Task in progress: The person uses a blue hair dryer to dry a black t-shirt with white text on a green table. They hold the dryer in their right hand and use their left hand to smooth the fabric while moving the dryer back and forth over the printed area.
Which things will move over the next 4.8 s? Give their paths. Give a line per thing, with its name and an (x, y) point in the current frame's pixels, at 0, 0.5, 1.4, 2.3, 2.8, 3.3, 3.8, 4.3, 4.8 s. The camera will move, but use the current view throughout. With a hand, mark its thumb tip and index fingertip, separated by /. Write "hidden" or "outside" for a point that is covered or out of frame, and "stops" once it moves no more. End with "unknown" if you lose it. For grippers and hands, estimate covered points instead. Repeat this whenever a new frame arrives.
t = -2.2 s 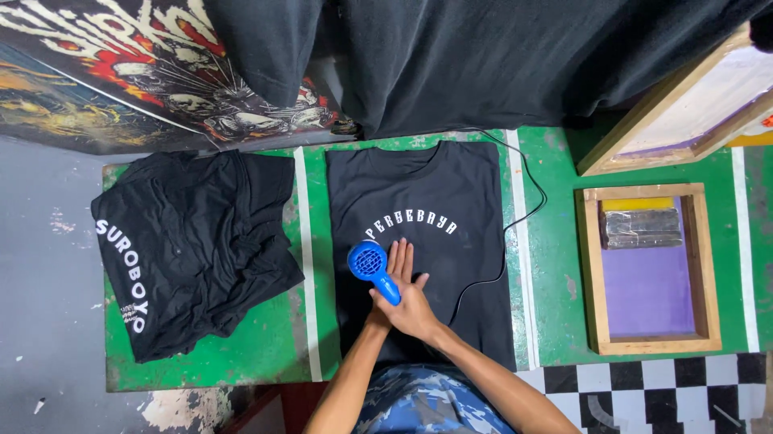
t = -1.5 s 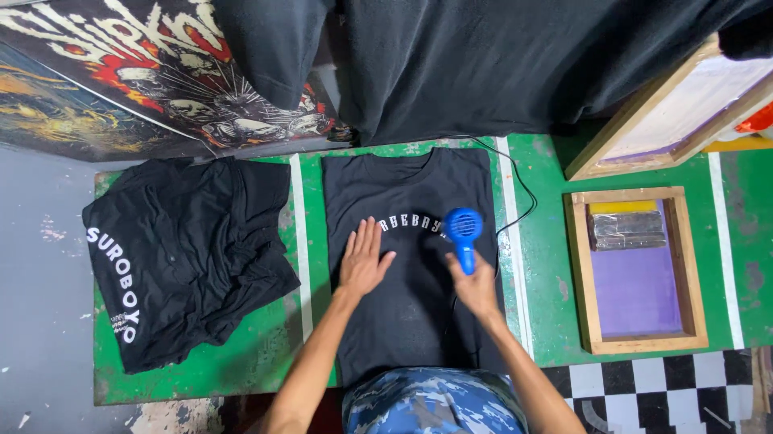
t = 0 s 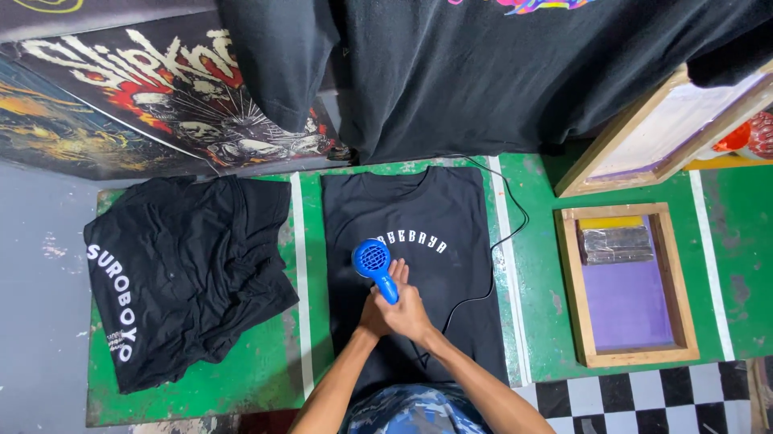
blue hair dryer: (374, 265) (476, 253) (415, 251) (402, 256) (488, 237) (379, 276) (484, 249) (397, 266) (450, 250)
left hand: (413, 300)/(406, 275) (375, 265)/(360, 233) (401, 288)/(392, 257) (404, 285)/(395, 259) (380, 260)/(370, 228) (389, 285)/(399, 267) (383, 256)/(375, 224) (415, 293)/(412, 266) (397, 259)/(386, 227)
right hand: (374, 290)/(383, 297) (462, 276)/(469, 290) (406, 274)/(417, 286) (395, 282)/(400, 288) (469, 255)/(479, 274) (378, 301)/(387, 308) (469, 269)/(479, 285) (396, 297)/(401, 300) (439, 277)/(443, 284)

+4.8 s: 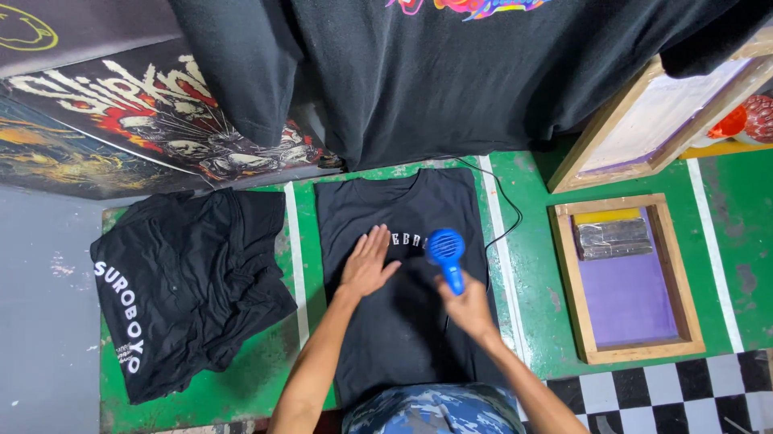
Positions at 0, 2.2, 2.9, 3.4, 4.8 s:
blue hair dryer: (447, 254) (387, 272) (492, 248) (401, 277) (384, 287)
left hand: (399, 265)/(387, 233) (435, 303)/(434, 264) (411, 259)/(406, 226) (419, 290)/(431, 265) (453, 306)/(454, 272)
right hand: (437, 281)/(441, 288) (385, 300)/(388, 303) (475, 270)/(482, 285) (402, 307)/(403, 308) (388, 314)/(390, 313)

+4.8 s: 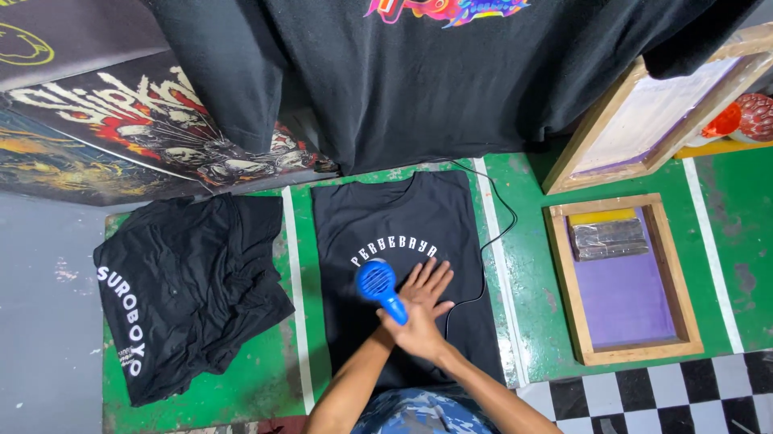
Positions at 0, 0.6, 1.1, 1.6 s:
blue hair dryer: (379, 287) (461, 257) (431, 265) (442, 249)
left hand: (451, 306)/(451, 272) (413, 258)/(407, 230) (430, 279)/(427, 251) (427, 271)/(426, 254)
right hand: (383, 314)/(386, 313) (451, 286)/(457, 295) (426, 299)/(430, 301) (430, 282)/(434, 283)

